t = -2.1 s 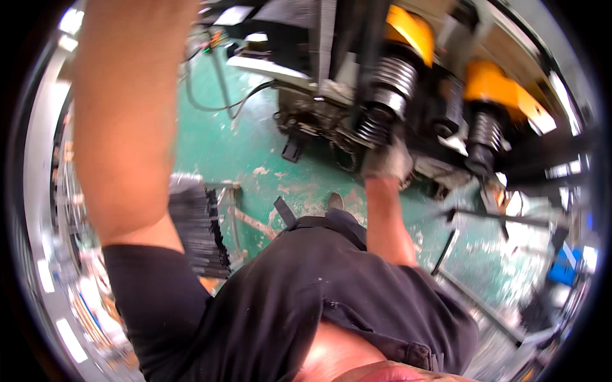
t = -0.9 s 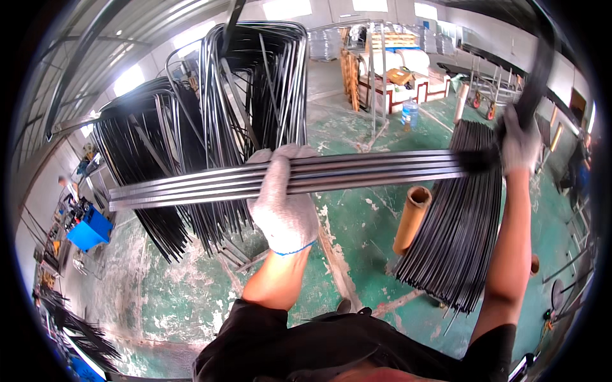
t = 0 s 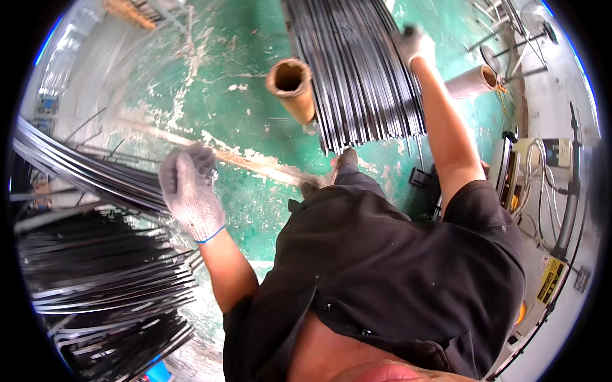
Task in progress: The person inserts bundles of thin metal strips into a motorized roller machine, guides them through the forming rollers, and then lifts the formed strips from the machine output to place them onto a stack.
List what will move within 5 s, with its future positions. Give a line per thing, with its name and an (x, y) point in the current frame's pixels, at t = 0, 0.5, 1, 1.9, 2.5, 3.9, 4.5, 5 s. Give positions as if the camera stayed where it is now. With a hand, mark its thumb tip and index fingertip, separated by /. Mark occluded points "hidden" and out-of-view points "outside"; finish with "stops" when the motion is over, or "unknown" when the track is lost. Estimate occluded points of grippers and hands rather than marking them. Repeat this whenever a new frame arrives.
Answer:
bundle of black metal strips: hidden hidden hidden (410, 126) (432, 220) (500, 280) (495, 272) (491, 275)
left hand: (180, 157)/(183, 148) (301, 73)/(296, 69) (316, 68)/(310, 66) (390, 93)/(391, 102) (456, 128)/(458, 136) (539, 206)/(534, 214) (527, 220)/(523, 228) (528, 218)/(525, 227)
right hand: (392, 32)/(405, 29) (395, 112)/(409, 112) (396, 113)/(404, 114) (411, 206)/(419, 213) (396, 326)/(397, 326) (476, 326)/(472, 324) (466, 308)/(464, 308) (465, 305)/(462, 305)

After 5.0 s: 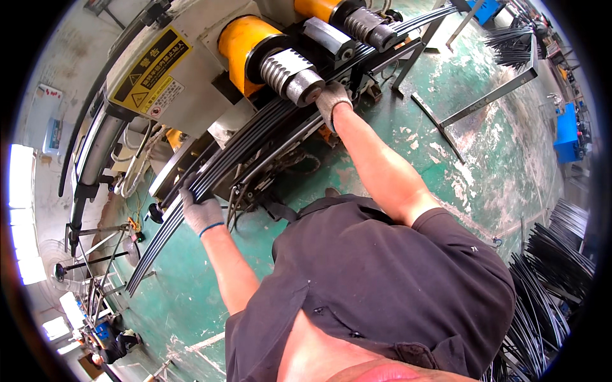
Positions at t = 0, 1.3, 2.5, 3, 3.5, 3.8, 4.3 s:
bundle of black metal strips: (263, 126) (253, 138) (244, 149) (316, 95) stops
left hand: (180, 190)/(187, 176) (167, 209)/(170, 198) (136, 279)/(141, 268) (155, 281)/(162, 270) (253, 204)/(251, 196) (270, 183)/(263, 174) (235, 204)/(243, 194)
right hand: (313, 91)/(314, 90) (376, 117)/(370, 124) (401, 152)/(402, 158) (389, 162)/(393, 164) (385, 130)/(389, 134) (387, 129)/(390, 133) (388, 161)/(391, 164)

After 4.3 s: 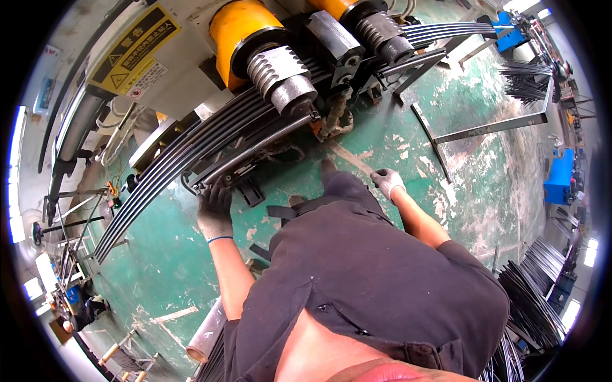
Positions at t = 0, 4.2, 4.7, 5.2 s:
bundle of black metal strips: (263, 103) (301, 88) (295, 90) (298, 98)
right hand: (374, 173)/(375, 176) (282, 86)/(280, 79) (286, 77)/(282, 76) (290, 78)/(286, 79)

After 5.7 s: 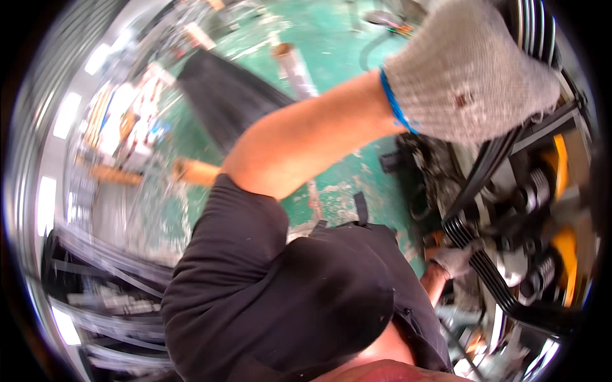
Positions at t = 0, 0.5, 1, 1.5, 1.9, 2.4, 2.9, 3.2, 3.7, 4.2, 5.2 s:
bundle of black metal strips: (464, 224) (165, 202) (94, 275) (113, 286) (110, 279) (89, 263) hidden hidden hidden hidden (267, 127)
left hand: (526, 71)/(519, 67) (87, 248)/(84, 247) (105, 345)/(103, 341) (92, 307)/(92, 302) (86, 274)/(84, 271) (126, 296)/(121, 289) (153, 262)/(160, 256) (154, 197)/(156, 197) (175, 162)/(175, 163) (178, 161)/(178, 162) (210, 152)/(208, 149)
right hand: (481, 239)/(476, 232) (304, 79)/(306, 77) (54, 164)/(62, 158) (71, 168)/(75, 165) (66, 146)/(72, 145) (48, 236)/(36, 230) (187, 102)/(192, 92) (274, 139)/(287, 124) (280, 135)/(291, 123) (283, 134)/(289, 127) (288, 153)/(302, 159)

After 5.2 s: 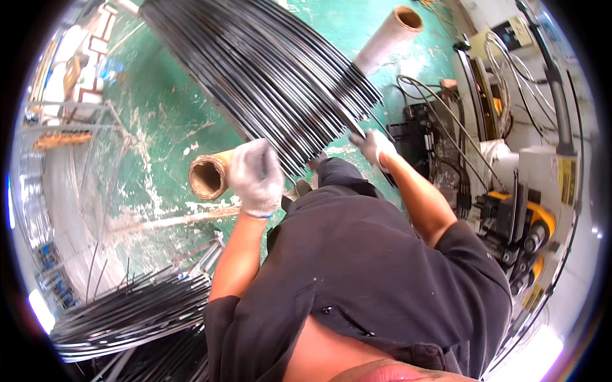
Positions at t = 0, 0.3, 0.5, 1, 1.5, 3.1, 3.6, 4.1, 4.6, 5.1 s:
bundle of black metal strips: (320, 95) (339, 160) (342, 183) (401, 169) (453, 177) (479, 183) (479, 186) (486, 160) (487, 155) (491, 176)
left hand: (270, 148)/(268, 143) (316, 110)/(330, 116) (343, 118)/(350, 129) (499, 142)/(498, 143) (526, 142)/(529, 142) (517, 112)/(519, 121) (519, 152)/(519, 153) (501, 67)/(506, 76) (476, 10)/(476, 18) (479, 9)/(486, 23)
right hand: (353, 140)/(366, 150) (405, 263)/(415, 269) (409, 278)/(412, 280) (443, 292)/(446, 289) (479, 286)/(479, 282) (505, 254)/(500, 247) (489, 247)/(484, 243) (461, 244)/(458, 243) (430, 247)/(426, 246) (446, 232)/(441, 232)

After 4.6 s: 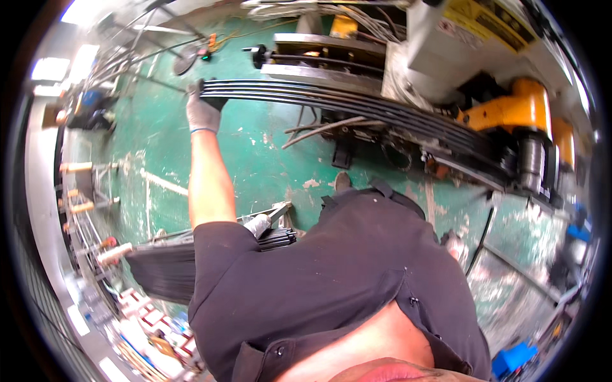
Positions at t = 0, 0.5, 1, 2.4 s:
bundle of black metal strips: (397, 113) (424, 123) (412, 157) (485, 127)
left hand: (189, 89)/(203, 81) (185, 92)/(205, 78) (271, 137)/(285, 127) (359, 100)/(377, 90)
right hand: (453, 228)/(449, 231) (449, 211)/(447, 213) (465, 211)/(464, 214) (497, 197)/(494, 191)

